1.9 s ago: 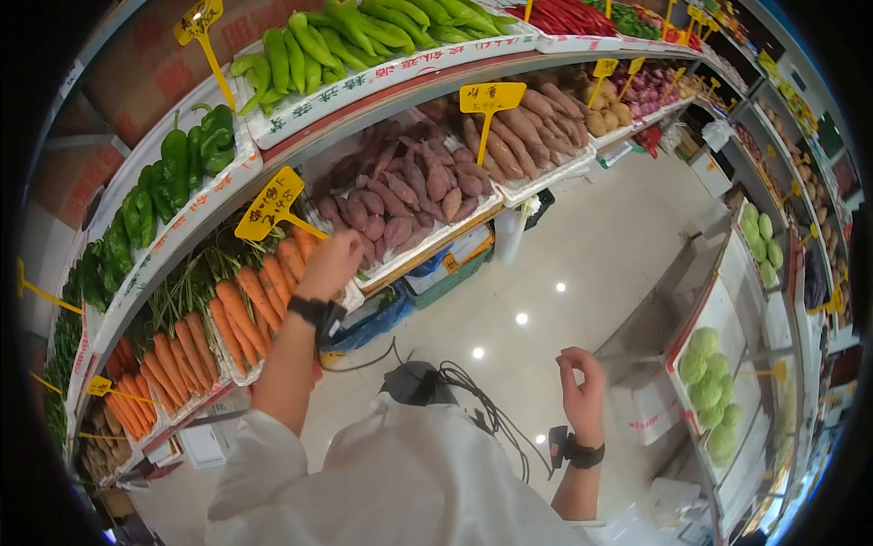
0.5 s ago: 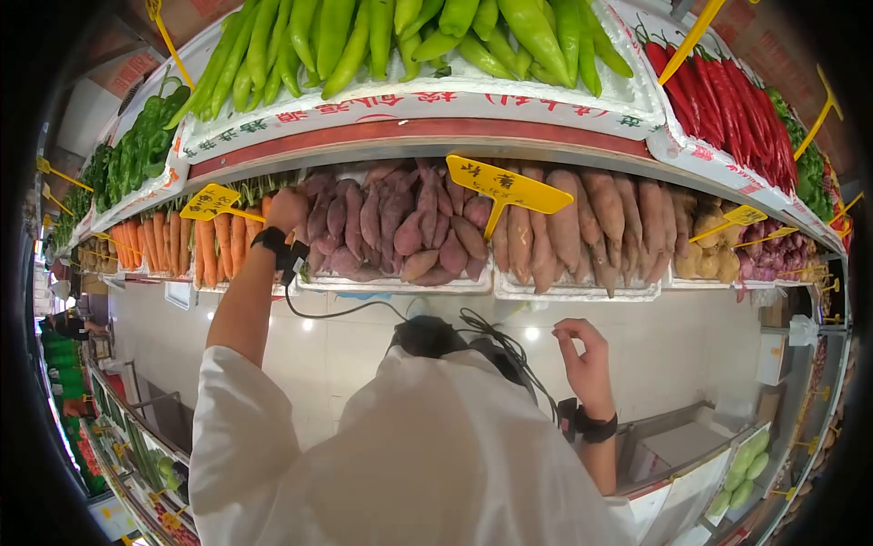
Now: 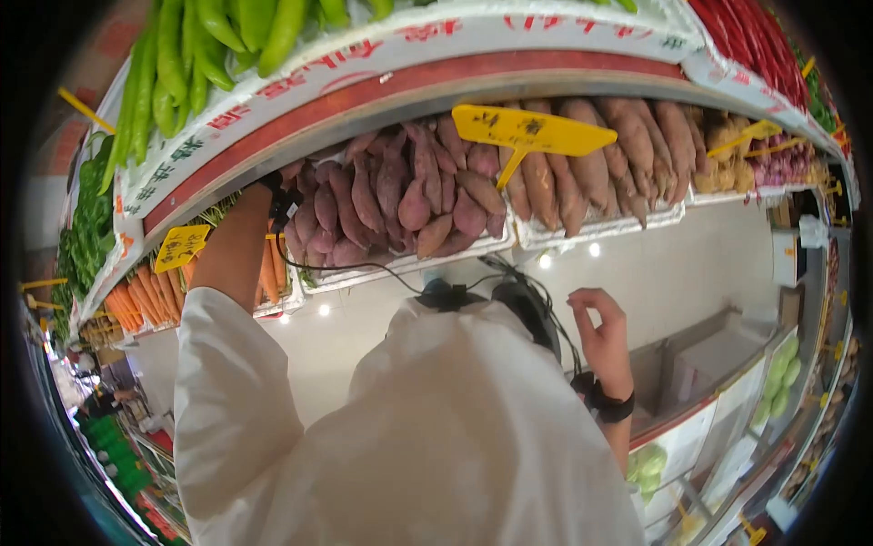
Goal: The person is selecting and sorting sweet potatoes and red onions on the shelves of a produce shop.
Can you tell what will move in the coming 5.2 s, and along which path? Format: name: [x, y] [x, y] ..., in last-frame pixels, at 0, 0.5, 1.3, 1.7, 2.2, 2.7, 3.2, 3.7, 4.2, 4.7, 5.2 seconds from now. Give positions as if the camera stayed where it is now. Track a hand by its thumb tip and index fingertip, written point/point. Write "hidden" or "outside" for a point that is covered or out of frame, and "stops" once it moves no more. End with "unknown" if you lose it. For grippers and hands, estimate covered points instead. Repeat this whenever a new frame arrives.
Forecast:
tapered dusky purple sweet potato: hidden hidden hidden hidden hidden hidden hidden [315, 177] [385, 271] [371, 270] [323, 241]
left hand: [292, 150]/[288, 144] [295, 131]/[293, 127] [298, 106]/[297, 96] [301, 117]/[303, 123] [339, 126]/[342, 110] [347, 132]/[354, 104] [328, 107]/[322, 91] [286, 154]/[309, 146] [366, 231]/[384, 240] [343, 230]/[363, 221] [297, 242]/[294, 218]
right hand: [578, 302]/[574, 295] [540, 332]/[537, 323] [518, 350]/[516, 342] [514, 353]/[512, 344] [518, 347]/[516, 339] [511, 350]/[511, 343] [520, 337]/[520, 328] [527, 286]/[523, 276] [393, 242]/[403, 228] [451, 175]/[453, 173] [448, 159]/[468, 142]

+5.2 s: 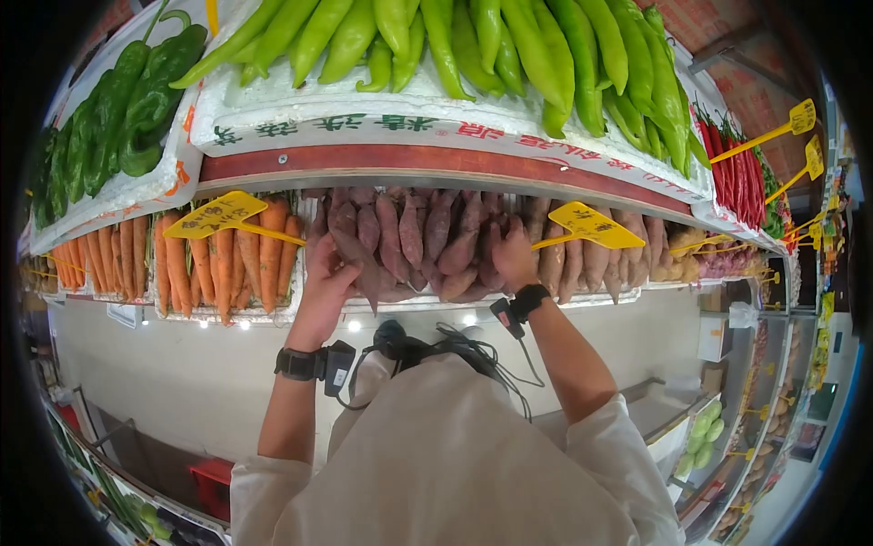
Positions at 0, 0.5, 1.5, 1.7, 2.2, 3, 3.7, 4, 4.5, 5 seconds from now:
tapered dusky purple sweet potato: [357, 262] [381, 214] [420, 225] [419, 213] stops
left hand: [357, 258]/[348, 231] [390, 214]/[381, 180] [441, 199]/[436, 188] [450, 169]/[447, 144] [390, 149]/[388, 133] [371, 171]/[371, 154] [369, 168]/[376, 148] [354, 152]/[359, 134] [374, 153]/[377, 138] [356, 148]/[358, 136]
right hand: [493, 221]/[508, 210] [504, 261]/[517, 234] [519, 301]/[527, 282] [526, 314]/[534, 297] [532, 333]/[539, 320] [515, 342]/[516, 332] [504, 353]/[504, 344] [500, 359]/[501, 350] stops

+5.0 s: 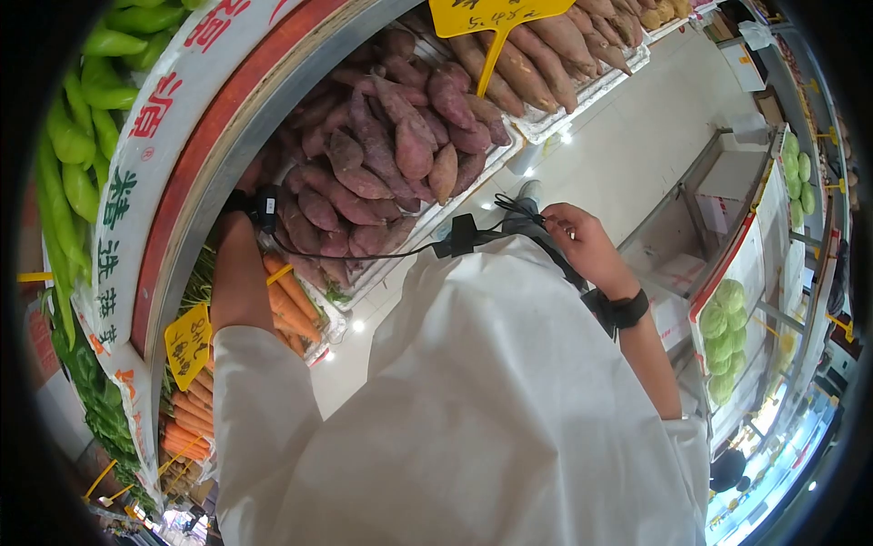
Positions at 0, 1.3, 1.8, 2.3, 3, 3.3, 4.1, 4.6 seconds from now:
left hand: [268, 150]/[262, 139] [276, 136]/[274, 128] [272, 138]/[268, 132] [319, 110]/[310, 107] [275, 135]/[273, 154] [286, 138]/[278, 153] [275, 111]/[264, 106] [261, 146]/[260, 160]
right hand: [551, 224]/[545, 211] [547, 229]/[541, 217] [544, 224]/[538, 214] [553, 219]/[546, 209] [544, 222]/[538, 213] [544, 220]/[537, 210] [575, 212]/[569, 199] [580, 172]/[572, 156]

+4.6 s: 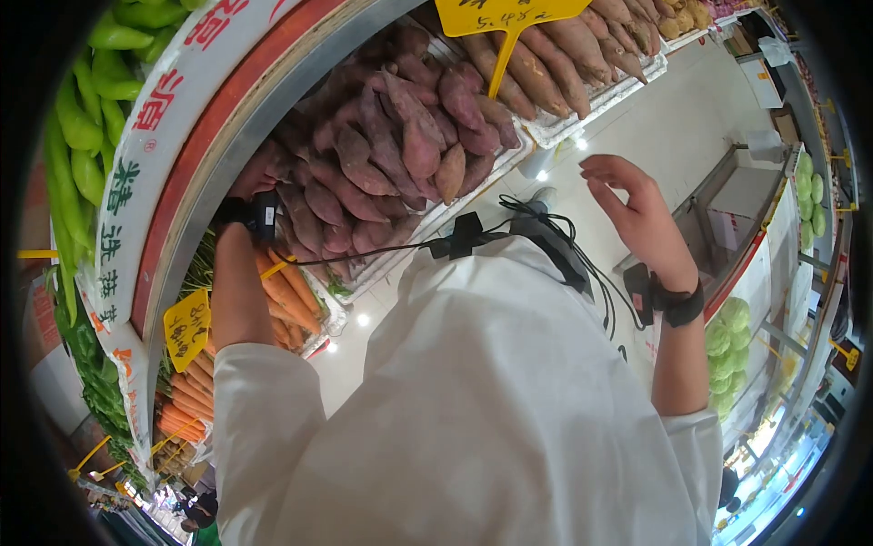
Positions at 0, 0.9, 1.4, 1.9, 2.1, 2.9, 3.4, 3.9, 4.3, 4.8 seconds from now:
slender reddish-purple sweet potato: hidden hidden hidden [389, 136] [468, 173] [280, 165] [282, 155] stops
left hand: [271, 136]/[269, 149] [384, 79]/[382, 65] [353, 63]/[342, 57] [356, 135]/[339, 118] [439, 157]/[424, 130] [316, 304]/[302, 286] [314, 322]/[302, 314] [319, 325]/[313, 316] [324, 333]/[323, 325] [325, 327]/[322, 318]
right hand: [586, 179]/[579, 162] [588, 130]/[574, 115] [601, 119]/[585, 109] [564, 126]/[544, 119] [525, 142]/[493, 122] [260, 157]/[262, 158] [265, 156]/[279, 140] [309, 35]/[311, 34] [307, 65]/[282, 51] [296, 82]/[290, 65]

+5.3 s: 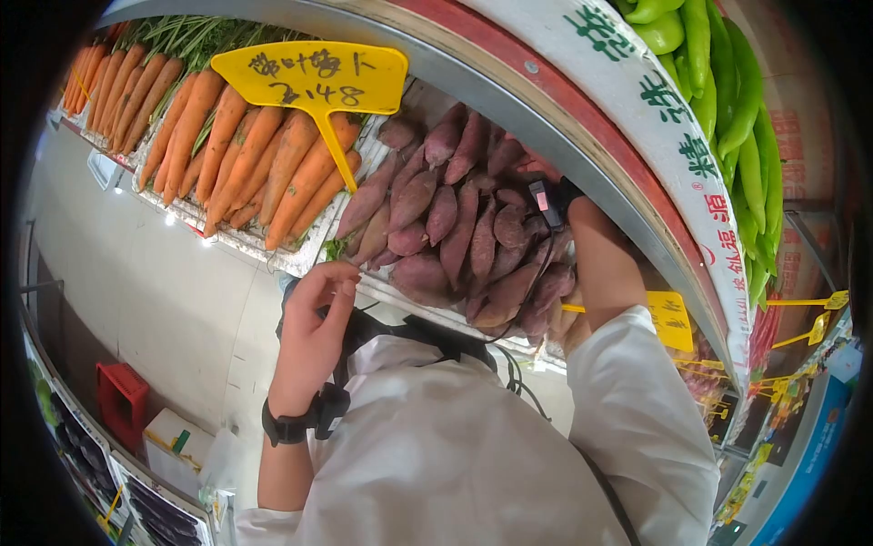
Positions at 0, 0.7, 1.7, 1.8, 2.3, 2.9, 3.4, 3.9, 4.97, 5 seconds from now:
left hand: [350, 281]/[356, 273] [374, 276]/[380, 265] [351, 267]/[358, 262] [351, 265]/[358, 261] [352, 273]/[360, 270] [339, 276]/[347, 270] [338, 283]/[345, 278] [342, 278]/[350, 272] [345, 264]/[353, 259] [344, 264]/[352, 258]
right hand: [501, 158]/[509, 149] [477, 144]/[487, 152] [527, 156]/[524, 142] [529, 151]/[524, 136] [504, 134]/[504, 140] [550, 138]/[557, 118] [531, 140]/[543, 120] [523, 128]/[518, 132] [554, 150]/[556, 151] [558, 150]/[560, 151]

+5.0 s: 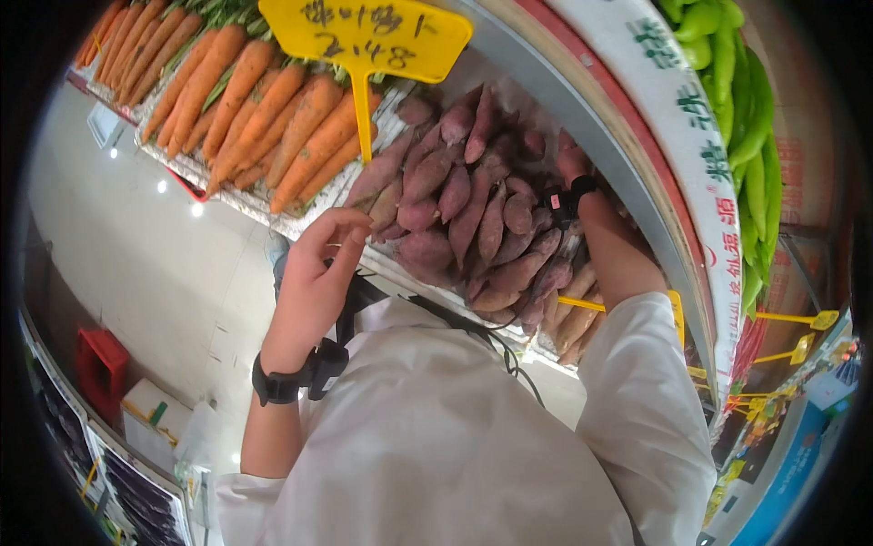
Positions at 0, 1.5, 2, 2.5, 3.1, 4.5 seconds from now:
left hand: [362, 228]/[370, 224] [342, 235]/[351, 230] [347, 244]/[355, 239] [334, 245]/[343, 241] [348, 231]/[356, 226] [325, 223]/[333, 221]
right hand: [565, 148]/[566, 149] [558, 188]/[566, 193] [563, 187]/[572, 189] [551, 193]/[560, 189] [556, 194]/[566, 186] unknown

